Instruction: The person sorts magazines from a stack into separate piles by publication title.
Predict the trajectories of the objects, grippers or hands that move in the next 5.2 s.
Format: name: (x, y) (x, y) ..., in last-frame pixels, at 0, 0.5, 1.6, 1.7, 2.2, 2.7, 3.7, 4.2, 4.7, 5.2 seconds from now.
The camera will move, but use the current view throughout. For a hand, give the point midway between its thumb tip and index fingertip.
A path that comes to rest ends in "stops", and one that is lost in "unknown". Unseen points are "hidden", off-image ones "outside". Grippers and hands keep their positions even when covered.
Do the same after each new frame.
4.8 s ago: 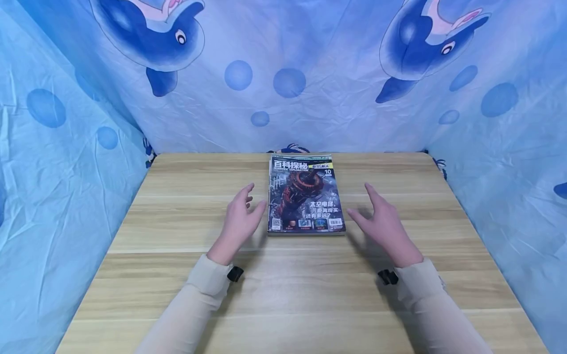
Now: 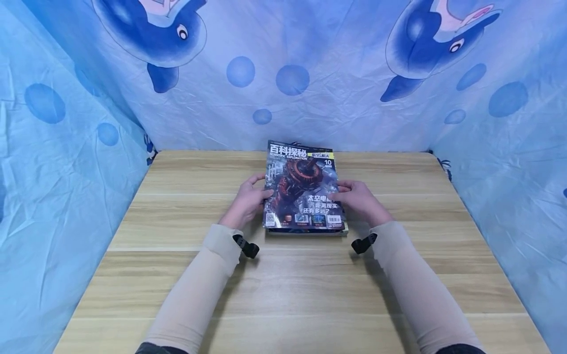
dark science magazine with red spiral cover: (302, 185) (288, 182) (242, 180) (239, 180) (228, 179) (222, 178) (218, 182) stops
left hand: (264, 183) (249, 181) (203, 180) (200, 180) (189, 179) (184, 177) (181, 184) (179, 187) (191, 171) (221, 165)
right hand: (328, 189) (313, 184) (271, 177) (267, 177) (254, 177) (248, 177) (243, 186) (242, 188) (247, 176) (268, 164)

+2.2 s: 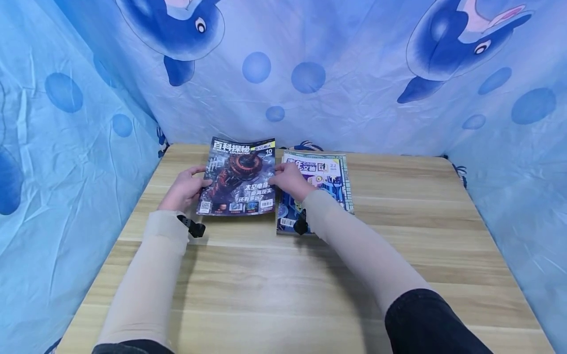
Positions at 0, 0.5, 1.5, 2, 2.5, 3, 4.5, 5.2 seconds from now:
left hand: (201, 174) (196, 172) (192, 179) (190, 182) (203, 166) (233, 161) (263, 178) (264, 176)
right hand: (265, 175) (259, 174) (253, 184) (253, 185) (259, 173) (281, 162) (355, 177) (356, 187)

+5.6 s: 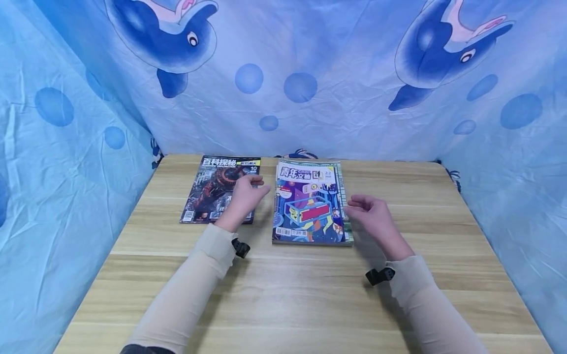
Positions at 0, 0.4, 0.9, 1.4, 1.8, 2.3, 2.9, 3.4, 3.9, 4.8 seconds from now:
purple illustrated Youth Digest magazine: (307, 202) (307, 202) (308, 202) (308, 202) (307, 201) (307, 201) (306, 200) (305, 198) (294, 203) (262, 226)
left hand: (260, 181) (263, 174) (266, 169) (270, 173) (274, 173) (276, 175) (275, 173) (271, 172) (260, 175) (227, 194)
right hand: (344, 203) (343, 211) (339, 213) (338, 211) (335, 210) (336, 210) (335, 210) (333, 211) (322, 222) (292, 243)

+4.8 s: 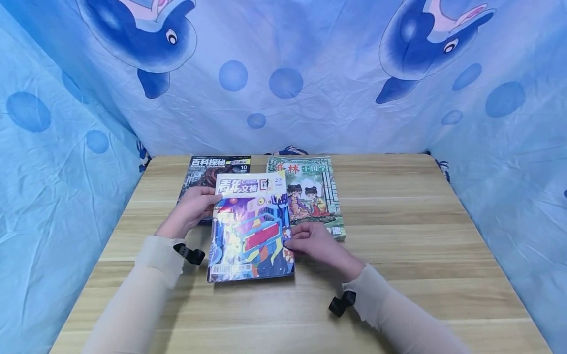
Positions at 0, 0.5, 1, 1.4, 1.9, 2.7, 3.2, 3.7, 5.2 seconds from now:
purple illustrated Youth Digest magazine: (252, 225) (232, 247) (220, 272) (217, 283) stops
left hand: (216, 195) (199, 215) (189, 240) (186, 251) (180, 254) (172, 248) (178, 218) (206, 196) (256, 184)
right hand: (282, 241) (265, 267) (249, 293) (245, 306) (241, 309) (246, 307) (254, 277) (274, 230) (339, 184)

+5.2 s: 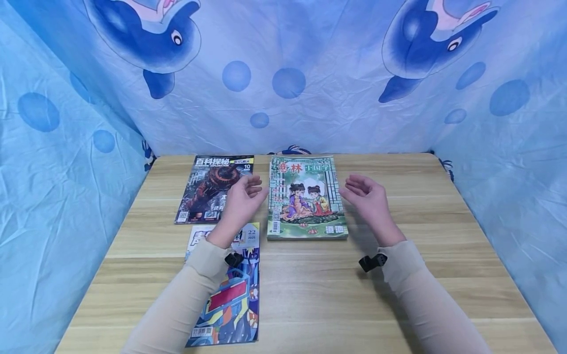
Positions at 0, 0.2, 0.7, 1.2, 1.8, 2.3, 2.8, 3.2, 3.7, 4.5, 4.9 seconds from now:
left hand: (259, 183) (260, 185) (261, 188) (262, 186) (265, 184) (266, 182) (264, 185) (265, 185) (270, 189) stops
right hand: (341, 183) (341, 185) (341, 188) (342, 188) (338, 189) (336, 191) stops

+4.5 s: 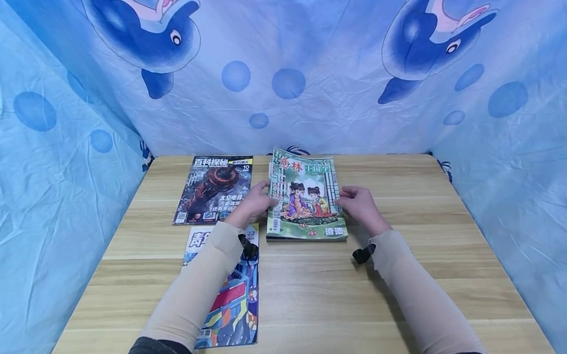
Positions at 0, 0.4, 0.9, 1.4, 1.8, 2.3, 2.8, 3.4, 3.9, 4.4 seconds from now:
green Yilin magazine with two cartoon girls: (306, 194) (306, 191) (315, 187) (330, 184) (343, 183) (359, 184) (376, 183) (395, 186) (400, 188) (398, 190)
left hand: (268, 191) (270, 190) (277, 186) (291, 184) (304, 182) (320, 181) (340, 179) (360, 185) (364, 189) (363, 196)
right hand: (335, 195) (337, 196) (343, 198) (355, 194) (366, 191) (383, 190) (400, 188) (420, 189) stops

